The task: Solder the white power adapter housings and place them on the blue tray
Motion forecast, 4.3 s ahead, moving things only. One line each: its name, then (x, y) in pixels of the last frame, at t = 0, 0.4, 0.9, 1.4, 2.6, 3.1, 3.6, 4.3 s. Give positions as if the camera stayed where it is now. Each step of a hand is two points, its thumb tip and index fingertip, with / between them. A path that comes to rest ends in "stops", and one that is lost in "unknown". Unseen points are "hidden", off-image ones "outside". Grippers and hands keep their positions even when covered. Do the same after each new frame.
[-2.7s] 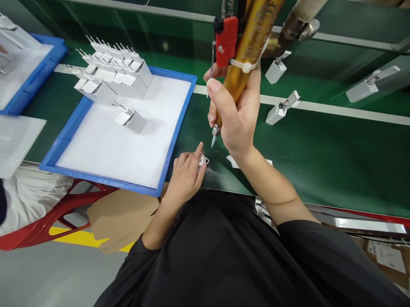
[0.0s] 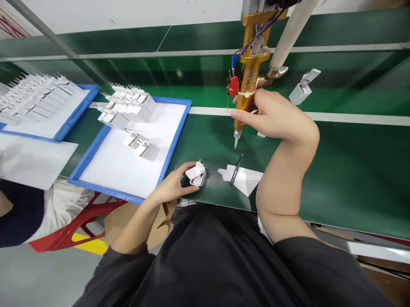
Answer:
gold dispensing gun with red switch: (247, 90) (204, 91) (191, 128) (192, 127) (178, 139) (178, 128) (202, 105) (200, 105)
white power adapter: (197, 175) (197, 176) (186, 177) (184, 178) (193, 178) (187, 174) (187, 179) (186, 176)
left hand: (201, 187)/(200, 163) (203, 180)/(199, 168) (196, 180)/(191, 169) (196, 182)/(191, 170) (210, 178)/(200, 171) (199, 175)/(194, 167) (197, 184)/(193, 171) (194, 177)/(192, 162)
right hand: (230, 113)/(242, 117) (193, 105)/(191, 93) (150, 148)/(171, 124) (161, 147)/(170, 126) (150, 161)/(163, 137) (159, 145)/(172, 125) (174, 115)/(192, 98) (176, 115)/(187, 99)

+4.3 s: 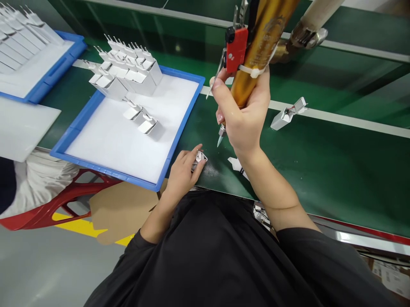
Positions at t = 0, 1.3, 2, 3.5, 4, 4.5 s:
gold dispensing gun with red switch: (250, 72) (262, 68) (265, 56) (232, 96) (233, 96) (232, 102)
white power adapter: (199, 159) (122, 111) stops
white power adapter: hidden (203, 42) (211, 53) (202, 157) (202, 158) (212, 162)
right hand: (222, 79)/(227, 64) (232, 74)/(245, 72) (242, 59)/(249, 65) (196, 113)/(210, 102) (194, 115)/(208, 99) (186, 123)/(206, 108)

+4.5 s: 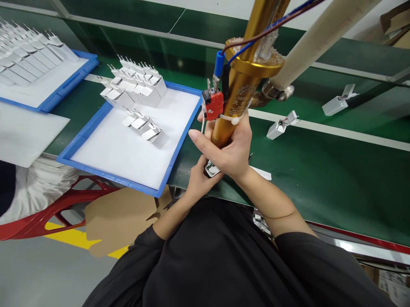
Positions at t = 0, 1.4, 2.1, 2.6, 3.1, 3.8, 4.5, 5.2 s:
gold dispensing gun with red switch: (231, 115) (248, 92) (247, 92) (246, 91) (246, 96) (248, 99) (249, 96) (249, 93)
white power adapter: (213, 168) (201, 165) (203, 164) (204, 168) (173, 164) (142, 165) stops
left hand: (223, 171)/(215, 161) (207, 173)/(203, 162) (205, 168)/(206, 149) (208, 169)/(207, 162) (184, 168)/(177, 154) (141, 130)/(118, 113) (160, 144)/(132, 109) (151, 116)/(117, 85)
right hand: (192, 132)/(208, 120) (218, 99)/(230, 90) (218, 98)/(231, 83) (216, 100)/(227, 89) (216, 106)/(232, 99) (218, 107)/(234, 99) (220, 103)/(233, 99) (219, 103)/(230, 100)

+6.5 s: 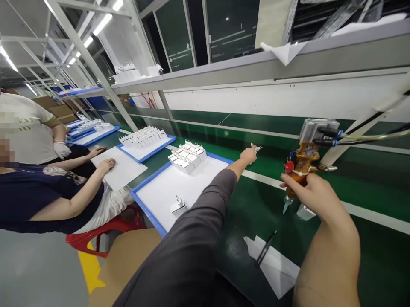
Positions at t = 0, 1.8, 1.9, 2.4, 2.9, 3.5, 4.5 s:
gold dispensing gun with red switch: (299, 173) hidden hidden hidden (303, 179) (309, 171) (313, 173)
blue tray with white liner: (179, 186) (179, 186) (179, 186) (182, 188) (176, 180) (183, 177) (183, 176)
white power adapter: (179, 207) (168, 164) (168, 164) (170, 160) stops
white power adapter: (254, 153) (247, 214) stops
left hand: (258, 157)/(257, 150) (173, 168)/(164, 156) (174, 169)/(164, 156) (212, 211)/(224, 199) (199, 195)/(215, 187) (212, 198)/(220, 188) (203, 189)/(204, 181)

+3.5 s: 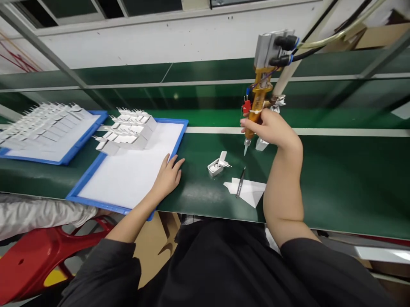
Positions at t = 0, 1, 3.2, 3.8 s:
gold dispensing gun with red switch: (256, 113) (258, 114) (259, 121) (257, 113)
blue tray with white liner: (133, 165) (136, 162) (142, 150) (138, 153)
left hand: (181, 171)/(185, 159) (169, 166)/(166, 158) (171, 170)/(166, 162) (192, 152)/(187, 143)
right hand: (242, 122)/(247, 126) (245, 123)/(251, 130) (246, 130)/(253, 137) (244, 125)/(250, 131)

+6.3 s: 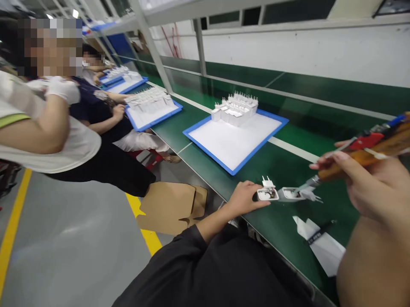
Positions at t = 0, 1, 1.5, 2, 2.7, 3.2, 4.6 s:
gold dispensing gun with red switch: (368, 158) (358, 155) (358, 156) (360, 157) (362, 163) (376, 146) (374, 142)
white power adapter: (267, 194) (282, 187) (281, 187) (282, 192) (286, 194) (271, 184) (270, 180)
left hand: (270, 204)/(265, 189) (272, 198)/(270, 183) (272, 199)/(270, 184) (277, 205)/(272, 192) (289, 208)/(277, 193) (262, 188)/(256, 181) (260, 186)/(255, 175)
right hand: (328, 152)/(326, 151) (306, 154)/(338, 138) (310, 157)/(334, 141) (294, 158)/(327, 137) (300, 158)/(335, 141) (323, 146)/(351, 141) (341, 142)/(345, 126)

